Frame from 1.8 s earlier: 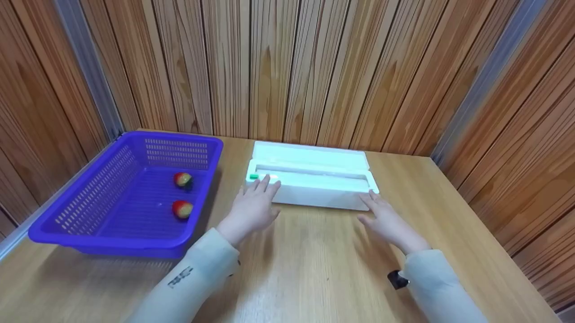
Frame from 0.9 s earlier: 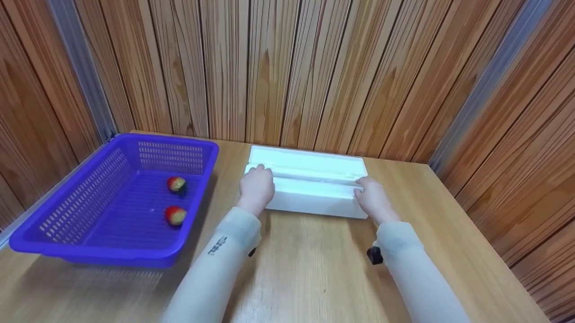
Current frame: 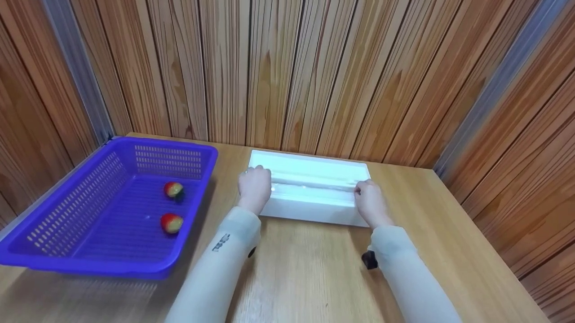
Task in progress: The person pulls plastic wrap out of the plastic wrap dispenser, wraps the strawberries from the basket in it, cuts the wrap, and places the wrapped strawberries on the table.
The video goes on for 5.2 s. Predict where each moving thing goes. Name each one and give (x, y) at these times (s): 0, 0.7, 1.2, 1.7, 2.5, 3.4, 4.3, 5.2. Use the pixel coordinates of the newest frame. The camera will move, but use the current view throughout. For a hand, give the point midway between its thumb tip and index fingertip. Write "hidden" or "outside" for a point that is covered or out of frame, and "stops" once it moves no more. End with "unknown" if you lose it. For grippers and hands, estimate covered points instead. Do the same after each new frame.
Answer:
clear plastic wrap sheet: (314, 186) (315, 172) (316, 169) (320, 164) (324, 158) (333, 154) (327, 195) (317, 245)
left hand: (271, 181) (270, 156) (274, 150) (278, 141) (277, 129) (280, 124) (267, 190) (266, 266)
right hand: (359, 193) (367, 172) (371, 165) (376, 157) (389, 144) (413, 141) (431, 204) (411, 284)

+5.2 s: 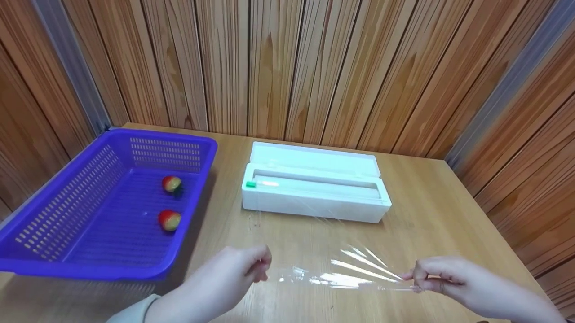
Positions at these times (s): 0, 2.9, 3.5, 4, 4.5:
clear plastic wrap sheet: (323, 247) (315, 258) (316, 259) (317, 259) hidden
left hand: (269, 271) (281, 321) outside outside unknown
right hand: (427, 291) (329, 299) unknown

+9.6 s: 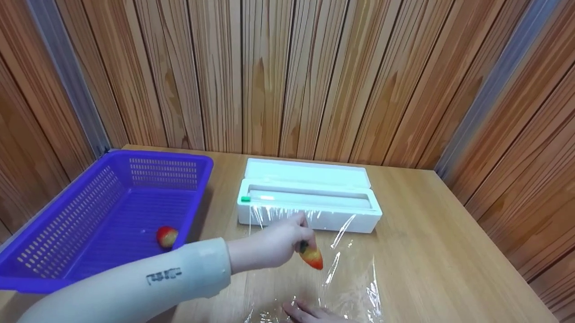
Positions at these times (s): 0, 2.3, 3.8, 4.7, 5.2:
clear plastic wrap sheet: (312, 274) (311, 262) (311, 260) (311, 257) (310, 254)
red and yellow strawberry with green leaves: (312, 257) hidden (308, 296) (305, 288) (317, 287)
right hand: outside (324, 316) (320, 307) (314, 298) (313, 291)

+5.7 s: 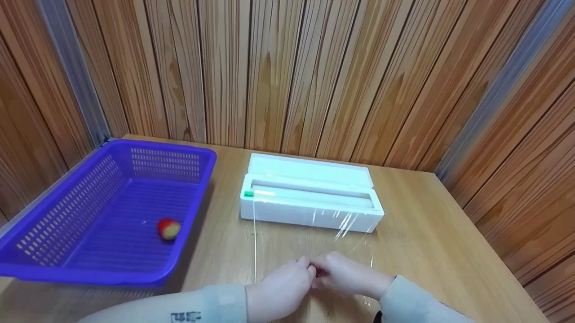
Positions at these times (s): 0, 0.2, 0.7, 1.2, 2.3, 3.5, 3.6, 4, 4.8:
red and yellow strawberry with green leaves: (314, 273) (315, 272) (310, 277) (304, 271) (302, 267) (304, 267) (306, 268) (310, 267) (312, 269)
left hand: (312, 279) (313, 275) (312, 275) (310, 266) (273, 272) (289, 259) (297, 262) (303, 263) (305, 266)
right hand: (315, 283) (315, 282) (320, 273) (310, 274) (308, 270) (307, 269) (307, 268) (316, 258) (363, 266)

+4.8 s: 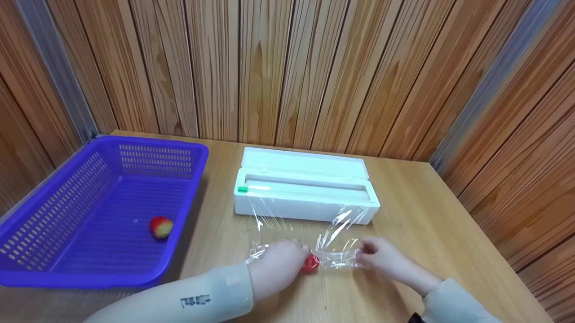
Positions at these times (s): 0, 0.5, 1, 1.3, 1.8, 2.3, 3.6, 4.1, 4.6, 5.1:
clear plastic wrap sheet: (310, 242) (310, 243) (310, 241) (310, 235) (308, 230) stops
red and yellow strawberry with green leaves: (308, 263) (309, 264) (308, 261) (303, 258) (305, 250) (306, 242) (308, 233) (303, 233) (299, 229) (298, 230)
left hand: (302, 260) (303, 261) (301, 258) (304, 255) (301, 245) (303, 240) (308, 230) (305, 235) (299, 231) (283, 221)
right hand: (360, 258) (368, 249) (345, 247) (310, 262) (308, 251) (307, 239) (309, 231) (307, 231) stops

